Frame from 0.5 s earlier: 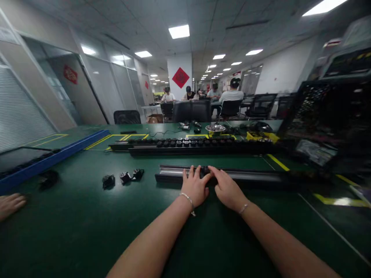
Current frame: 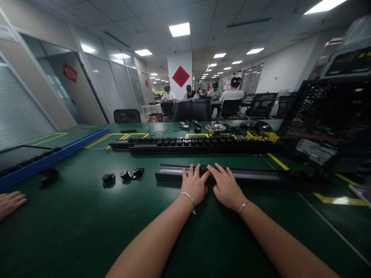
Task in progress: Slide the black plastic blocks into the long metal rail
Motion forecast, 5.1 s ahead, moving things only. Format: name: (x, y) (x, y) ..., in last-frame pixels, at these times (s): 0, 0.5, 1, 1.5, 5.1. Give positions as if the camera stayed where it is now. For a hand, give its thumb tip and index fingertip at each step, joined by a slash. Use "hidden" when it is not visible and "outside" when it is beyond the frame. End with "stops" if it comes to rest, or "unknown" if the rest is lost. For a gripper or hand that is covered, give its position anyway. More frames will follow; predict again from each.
black plastic block: (203, 169) (198, 169) (188, 168) (183, 169) (135, 171)
left hand: (207, 185)/(210, 170) (202, 185)/(205, 170) (195, 184)/(193, 169) (192, 185)/(188, 169) unknown

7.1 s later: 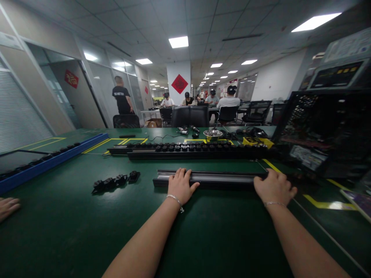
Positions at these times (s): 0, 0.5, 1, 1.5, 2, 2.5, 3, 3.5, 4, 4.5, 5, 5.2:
black plastic block: (264, 176) (263, 176) (260, 176) (256, 175) (247, 175) (243, 175) (233, 176) (228, 175) (221, 175) (212, 175) (204, 175) (203, 175)
left hand: (198, 182)/(191, 171) (198, 182)/(191, 171) (198, 182)/(191, 171) (198, 182)/(191, 170) (198, 182)/(191, 170) (198, 182)/(191, 170) (198, 182)/(191, 170) (198, 183)/(190, 171) (200, 189)/(200, 176) (202, 194)/(211, 180) stops
right hand: (259, 175)/(268, 170) (259, 176)/(266, 170) (256, 175)/(262, 171) (254, 176)/(258, 170) (246, 177)/(248, 170) (242, 176)/(244, 170) (232, 176)/(233, 169) (230, 178)/(229, 170) (223, 180)/(222, 171) (219, 185)/(215, 170) (217, 189)/(208, 169) (216, 187)/(207, 168)

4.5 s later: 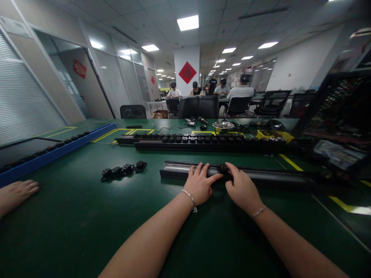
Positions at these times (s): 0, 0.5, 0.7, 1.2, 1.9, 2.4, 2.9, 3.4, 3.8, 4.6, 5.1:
black plastic block: (223, 169) (215, 169) (213, 169) (212, 168) (204, 167) (203, 167) (194, 166) (189, 166) (185, 165) (177, 164) (173, 163)
left hand: (211, 188)/(222, 175) (213, 190)/(222, 173) (213, 189)/(221, 172) (214, 185)/(220, 170) (207, 182)/(211, 169) (205, 181)/(210, 168) (196, 180)/(201, 167) (198, 181)/(195, 167) (193, 174)/(192, 167) (184, 168)/(185, 166) (179, 167)/(180, 165)
right hand: (231, 180)/(226, 164) (228, 184)/(219, 163) (228, 182)/(218, 162) (234, 182)/(229, 166) (234, 183)/(229, 166) (224, 179)/(227, 168) (224, 178)/(226, 169) stops

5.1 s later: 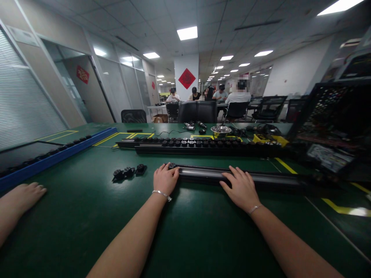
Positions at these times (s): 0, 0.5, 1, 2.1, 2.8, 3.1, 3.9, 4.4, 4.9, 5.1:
black plastic block: (172, 166) (169, 166) (163, 165) hidden (144, 171) stops
left hand: (177, 170)/(179, 168) (173, 169)/(175, 167) (168, 167)/(170, 168) (159, 165)/(159, 159) (192, 179)/(191, 167) stops
right hand: (222, 181)/(223, 174) (222, 181)/(223, 175) (222, 181)/(223, 176) (223, 181)/(223, 176) (285, 171)/(307, 168) (292, 176)/(316, 176) (291, 175)/(313, 174) (292, 175)/(311, 175) (291, 175)/(304, 175) (291, 175)/(302, 173)

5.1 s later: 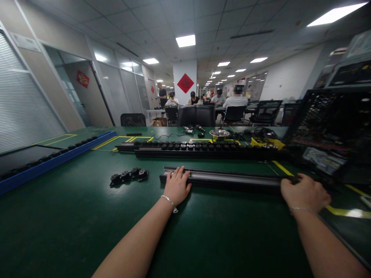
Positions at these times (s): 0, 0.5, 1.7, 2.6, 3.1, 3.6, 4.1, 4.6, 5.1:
black plastic block: (294, 180) (290, 179) (262, 180) (246, 178) (234, 177) (222, 176) (212, 175) (205, 174) (200, 173)
right hand: (287, 177)/(298, 176) (285, 177)/(288, 177) (271, 178)/(266, 177) (254, 177)/(250, 175) (242, 179)/(238, 174) (229, 181)/(225, 174) (221, 185)/(216, 174) (217, 190)/(209, 174) (216, 190)/(207, 172)

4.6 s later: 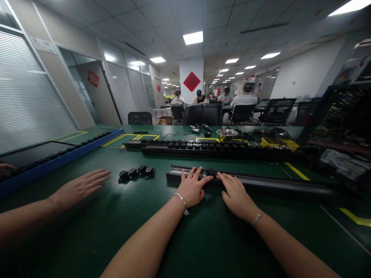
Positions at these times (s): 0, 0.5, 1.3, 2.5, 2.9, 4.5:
black plastic block: (212, 174) (207, 173) (198, 171) (183, 169) (178, 168) (129, 172)
left hand: (203, 191)/(213, 176) (210, 190)/(216, 173) (204, 187)/(205, 173) (191, 184)/(188, 168) (187, 183)/(183, 167) (142, 172)/(137, 169)
right hand: (225, 190)/(216, 174) (224, 191)/(215, 172) (228, 186)/(225, 182) stops

